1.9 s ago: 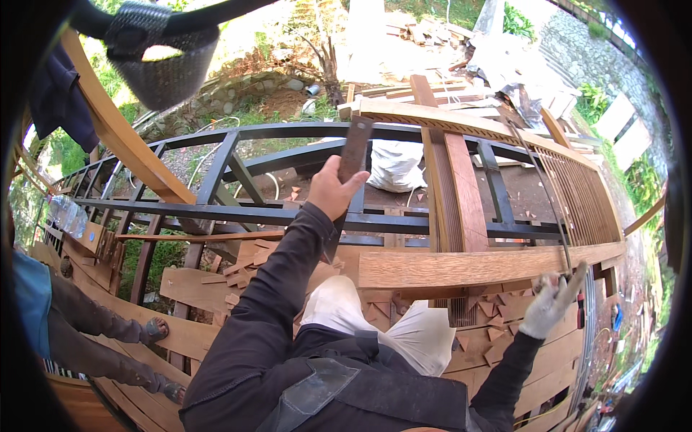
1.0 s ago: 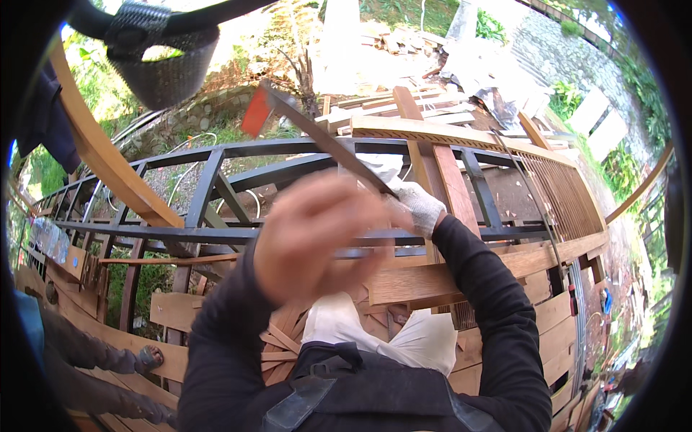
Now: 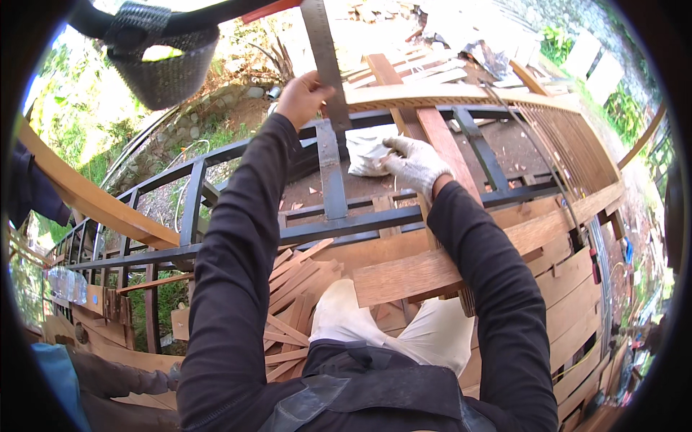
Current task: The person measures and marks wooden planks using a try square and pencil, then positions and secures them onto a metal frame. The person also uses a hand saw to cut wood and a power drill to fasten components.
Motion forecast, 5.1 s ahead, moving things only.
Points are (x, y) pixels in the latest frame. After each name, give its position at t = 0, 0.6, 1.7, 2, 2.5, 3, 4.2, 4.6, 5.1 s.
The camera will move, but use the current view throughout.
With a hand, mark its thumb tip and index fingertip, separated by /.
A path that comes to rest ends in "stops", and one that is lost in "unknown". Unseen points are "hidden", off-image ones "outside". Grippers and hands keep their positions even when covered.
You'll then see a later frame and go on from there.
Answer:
steel try square with orange handle: (322, 49) (329, 77) (343, 86) (344, 74) (346, 86) (361, 34) hidden hidden hidden
left hand: (329, 93)/(334, 86) (332, 84)/(331, 77) (339, 90)/(338, 77) (343, 89)/(342, 81) (345, 121)/(329, 98) (346, 121)/(334, 104) (345, 119)/(333, 101) stops
right hand: (381, 160)/(381, 147) (388, 171)/(385, 157) (368, 106)/(370, 95) (351, 98)/(347, 98) (355, 98)/(352, 94) (362, 104)/(356, 99) (355, 97)/(347, 95) stops

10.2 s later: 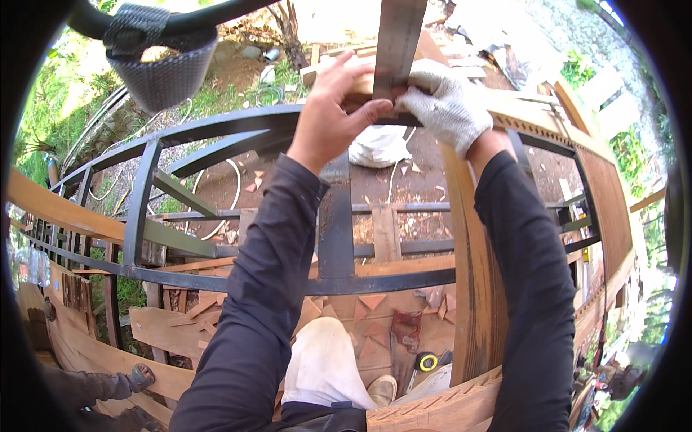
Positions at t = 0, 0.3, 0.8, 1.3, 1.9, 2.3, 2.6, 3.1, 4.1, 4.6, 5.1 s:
steel try square with orange handle: (400, 27) outside (452, 68) (407, 65) (404, 97) (405, 91) (408, 92) (408, 87) (409, 78) (408, 80) (407, 88)
pencil: hidden hidden hidden hidden hidden hidden hidden hidden hidden (383, 105) (442, 68)
left hand: (382, 101)/(370, 68) (368, 99)/(368, 93) (399, 147)/(401, 130) (412, 145)/(402, 122) (397, 124)/(398, 118) (399, 113)/(404, 112) (402, 113)/(408, 114) (400, 108)/(408, 114) (405, 117)/(410, 116) (401, 114)/(404, 118) (402, 110)/(408, 115)
right hand: (400, 95)/(393, 85) (389, 98)/(382, 71) (451, 30)/(435, 21) (390, 76)/(400, 76) (433, 92)/(431, 70) (436, 91)/(432, 69) (439, 93)/(433, 71) (456, 93)/(438, 74) (417, 128)/(395, 92) (401, 131)/(393, 105) (444, 83)/(446, 71)

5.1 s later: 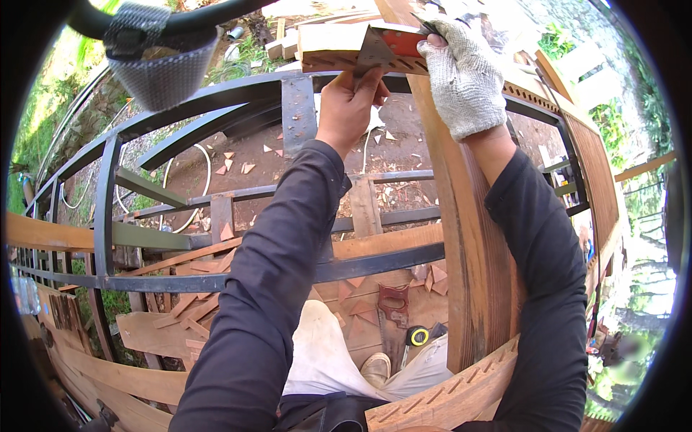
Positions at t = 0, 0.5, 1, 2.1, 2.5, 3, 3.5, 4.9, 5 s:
steel try square with orange handle: (383, 48) (377, 47) (389, 45) (393, 42) (391, 44) (392, 37) (386, 48) (374, 47) (373, 46)
pencil: (424, 24) (383, 50) (370, 77) (364, 70) (361, 75) (366, 67) hidden hidden hidden
right hand: (427, 40)/(428, 28) (395, 72)/(397, 54) (382, 93)/(389, 85) (387, 86)/(382, 68) (379, 85)/(377, 65) (378, 79)/(377, 61) (433, 30)/(429, 14) (408, 46)/(396, 22) (408, 45)/(395, 21)

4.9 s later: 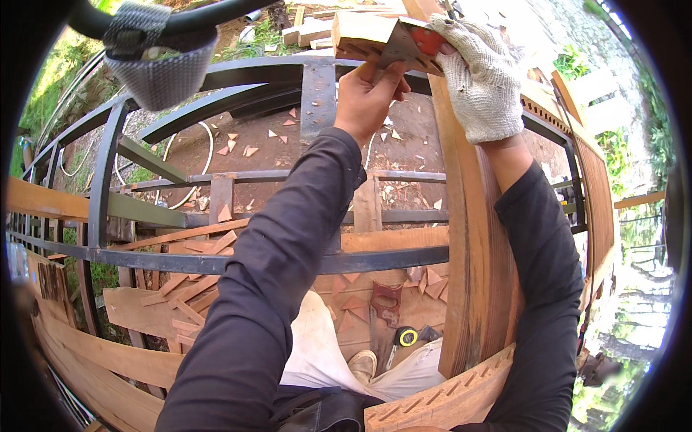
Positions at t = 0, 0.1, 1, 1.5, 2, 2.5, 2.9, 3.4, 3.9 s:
steel try square with orange handle: (407, 44) (406, 44) (407, 45) (412, 39) (413, 37) (399, 50) (413, 46) (382, 42) (388, 42)
left hand: (402, 66)/(405, 66) (401, 66)/(404, 65) (397, 67)/(405, 67) (399, 69)/(406, 68) (397, 71)/(406, 66) (402, 66)/(408, 70) (404, 69)/(409, 71) (372, 65)/(381, 61) (376, 67)/(385, 65)
right hand: (443, 49)/(435, 24) (442, 48)/(434, 23) (451, 46)/(441, 21) (417, 97)/(393, 62) (412, 85)/(389, 58) (421, 58)/(405, 28) (468, 39)/(462, 22) (434, 49)/(430, 23) (438, 49)/(428, 22)

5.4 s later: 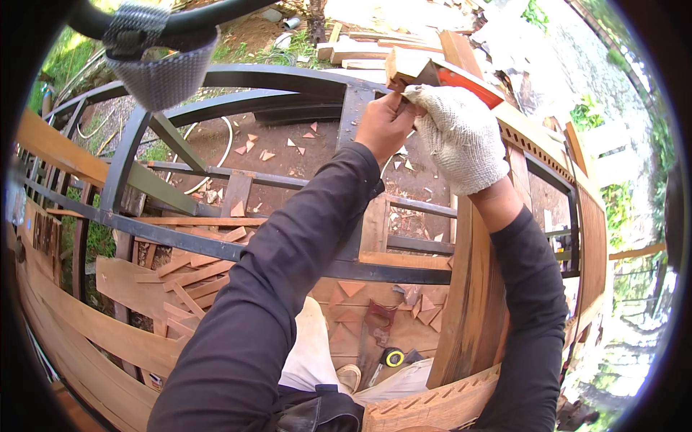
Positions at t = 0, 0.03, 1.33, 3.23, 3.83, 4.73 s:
steel try square with orange handle: (436, 73) (437, 74) (431, 76) (334, 140) (366, 30) (374, 44)
left hand: (415, 101)/(420, 96) (416, 102)/(421, 94) (421, 97)/(425, 97) (396, 130)/(401, 110) (385, 97)/(390, 97) (378, 89)/(384, 88)
right hand: (423, 123)/(411, 97) (424, 120)/(413, 94) (477, 83)/(469, 59) (415, 143)/(425, 132) (440, 117)/(450, 80) (437, 107)/(444, 68)

